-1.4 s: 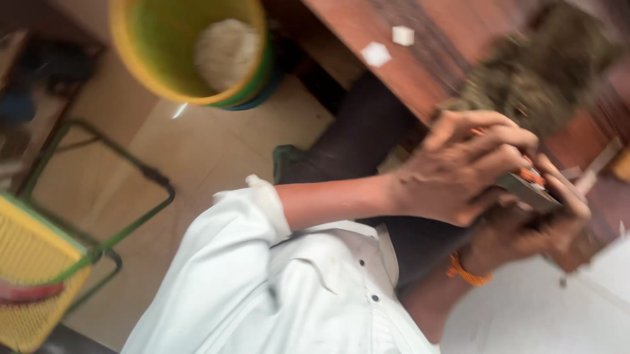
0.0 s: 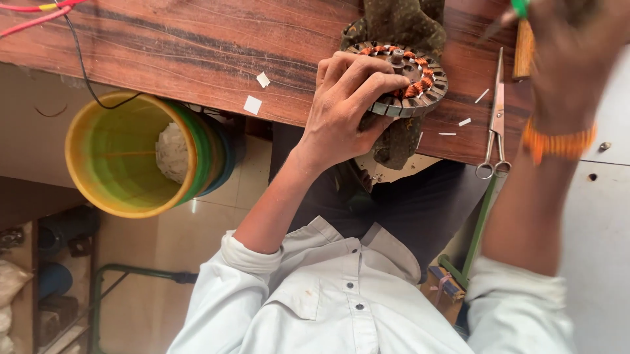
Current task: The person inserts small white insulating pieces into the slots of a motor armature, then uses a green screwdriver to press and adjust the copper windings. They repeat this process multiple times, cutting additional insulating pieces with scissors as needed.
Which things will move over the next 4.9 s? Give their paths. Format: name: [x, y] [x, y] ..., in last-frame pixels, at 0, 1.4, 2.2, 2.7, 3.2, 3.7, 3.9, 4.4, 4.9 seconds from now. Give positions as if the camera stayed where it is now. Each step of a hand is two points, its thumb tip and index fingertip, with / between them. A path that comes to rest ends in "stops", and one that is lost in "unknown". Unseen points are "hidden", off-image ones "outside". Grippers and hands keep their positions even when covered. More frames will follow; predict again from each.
motor armature with copper windings: [399, 79] [404, 76] [408, 76] [408, 76] [401, 77] [396, 77] [398, 77] [398, 75] [405, 49]
green screwdriver: [516, 10] [490, 136] [506, 136] [497, 117] [555, 134] [531, 153] [533, 157] [496, 168] [462, 155]
left hand: [390, 113]/[405, 83] [405, 108]/[415, 77] [408, 107]/[428, 74] [410, 108]/[434, 77] [403, 107]/[411, 77] [404, 105]/[415, 80] [401, 105]/[413, 81] [400, 103]/[410, 78] [404, 63]/[393, 26]
right hand: [541, 10]/outside [463, 145]/[491, 122] [485, 127]/[503, 125] [469, 110]/[489, 98] [561, 137]/[543, 114] [525, 151]/[527, 141] [526, 156]/[527, 146] [514, 202]/[495, 156] [455, 157]/[467, 120]

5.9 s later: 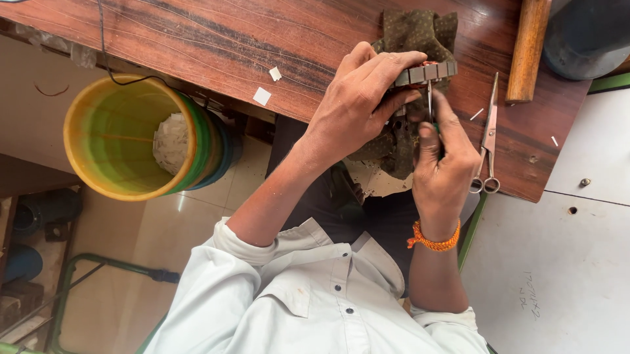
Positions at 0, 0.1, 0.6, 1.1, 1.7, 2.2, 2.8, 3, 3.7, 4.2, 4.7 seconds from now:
motor armature with copper windings: [413, 76] [416, 81] [416, 81] [407, 115] [413, 113] [418, 109] [409, 67] [404, 55] [422, 57] [414, 69] [410, 75]
green screwdriver: [431, 120] [438, 128] [427, 148] [417, 164] [423, 167] [428, 151] [444, 178] [468, 160] [514, 181] [516, 192] [527, 226]
left hand: [415, 96]/[422, 53] [418, 98]/[425, 55] [414, 97]/[423, 60] [399, 136]/[421, 108] [405, 143]/[425, 108] [412, 137]/[429, 105] [405, 85]/[410, 39] [396, 75]/[405, 25] [413, 69]/[439, 23] [411, 86]/[450, 12] [408, 83]/[407, 28]
right hand: [424, 117]/[439, 89] [426, 121]/[443, 93] [414, 129]/[430, 94] [408, 165]/[428, 147] [413, 163]/[434, 146] [427, 161]/[443, 141] [454, 166]/[456, 142] [467, 179]/[494, 139] [518, 190]/[498, 177] [513, 189]/[501, 179] [524, 231]/[512, 213]

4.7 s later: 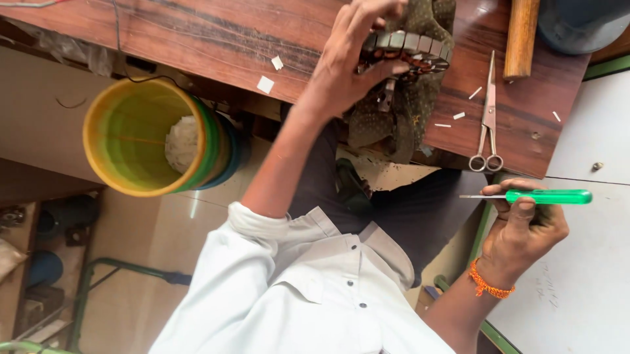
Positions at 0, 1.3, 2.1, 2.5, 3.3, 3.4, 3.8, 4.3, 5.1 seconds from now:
motor armature with copper windings: [405, 52] [434, 46] [425, 48] [430, 53] [430, 47] [429, 48] [424, 44] [393, 67] [395, 72]
green screwdriver: [532, 197] [528, 4] [534, 58] [534, 62] [512, 58] [511, 61] [490, 83] [526, 120] [464, 101]
left hand: [404, 62]/[398, 5] [439, 54]/[455, 9] [416, 60]/[432, 23] [423, 66]/[439, 29] [418, 60]/[436, 26] [415, 61]/[434, 26] [412, 58]/[425, 31] [390, 77]/[403, 50] [382, 80]/[400, 55]
right hand: [528, 200]/[516, 187] [511, 20]/outside [524, 63]/outside [521, 61]/outside [498, 53]/[554, 37] [492, 63]/[547, 43] [472, 91]/[505, 63] [531, 139]/[526, 108] [453, 102]/[467, 87]

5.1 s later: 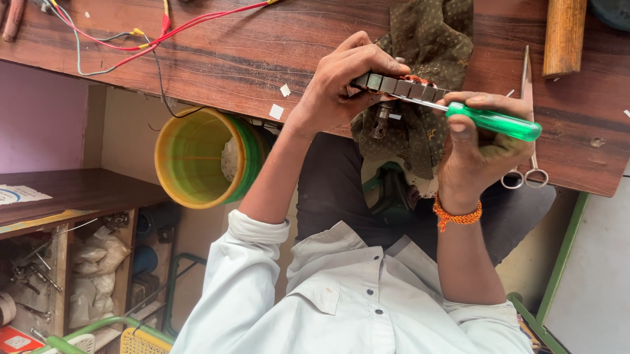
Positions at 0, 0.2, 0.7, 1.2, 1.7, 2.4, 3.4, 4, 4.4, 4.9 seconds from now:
motor armature with copper windings: [399, 88] [396, 82] [400, 78] [407, 88] [414, 87] [417, 87] [432, 74] [435, 72] [432, 73] [436, 48]
green screwdriver: [472, 116] [475, 106] [486, 101] [478, 129] [460, 152] [463, 156] [433, 150] [437, 150] [539, 76] outside
left hand: [389, 96]/[399, 71] [391, 92]/[401, 66] [398, 90]/[414, 65] [400, 95]/[419, 70] [405, 96]/[423, 68] [405, 97]/[425, 68] [422, 87]/[438, 54] [433, 80]/[443, 51] [430, 80]/[436, 48] [425, 63]/[438, 20]
right hand: [454, 120]/[479, 98] [455, 110]/[472, 91] [467, 103]/[480, 87] [453, 127]/[473, 110] [437, 142]/[461, 131] [439, 143]/[463, 139] [417, 133]/[452, 136] [427, 130]/[450, 129] [509, 74]/[525, 57] [453, 69]/[451, 50]

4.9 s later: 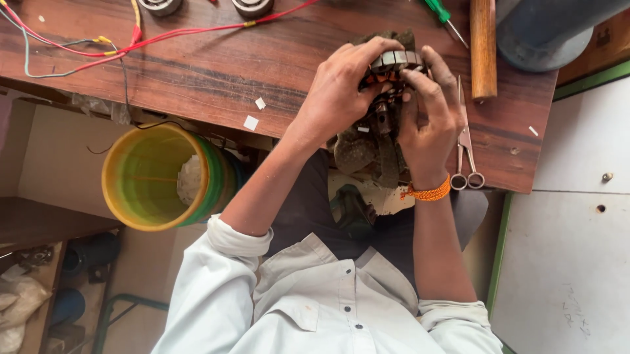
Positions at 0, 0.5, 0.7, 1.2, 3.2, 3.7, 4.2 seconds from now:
motor armature with copper windings: [396, 69] [392, 69] [395, 72] [371, 76] [372, 91] stops
left hand: [385, 83]/[395, 48] [381, 82]/[389, 58] [384, 79]/[394, 54] [380, 79]/[374, 57] [224, 178]/[218, 180] [157, 162]/[158, 164] [286, 299]/[281, 308]
right hand: [408, 89]/[406, 72] [415, 84]/[407, 78] [414, 87]/[410, 84] [401, 89]/[399, 85] [527, 160]/[521, 152] [424, 222]/[419, 221] [426, 161]/[426, 153]

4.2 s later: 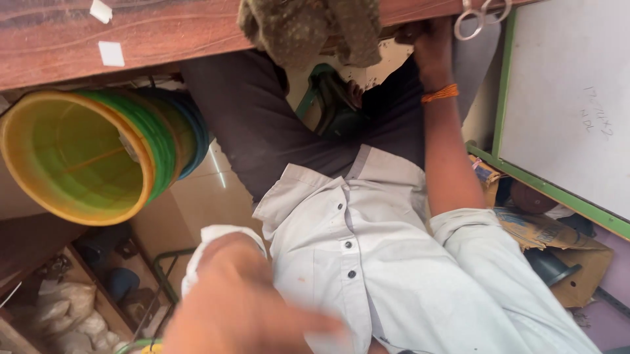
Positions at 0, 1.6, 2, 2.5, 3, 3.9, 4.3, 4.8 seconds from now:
steel scissors: [482, 12] [482, 12] [482, 12] [482, 12] [482, 12] outside [476, 72] [440, 66]
white insulating paper piece: hidden hidden hidden hidden hidden outside outside [437, 19]
left hand: [277, 271]/[274, 287] [368, 336]/outside [315, 257]/[302, 236] [292, 102]/[251, 55] [373, 93]/[374, 69] outside outside outside/[437, 6]
right hand: outside outside outside outside [364, 0]/outside [452, 27]/outside [419, 124]/[411, 78] [406, 167]/[391, 103]

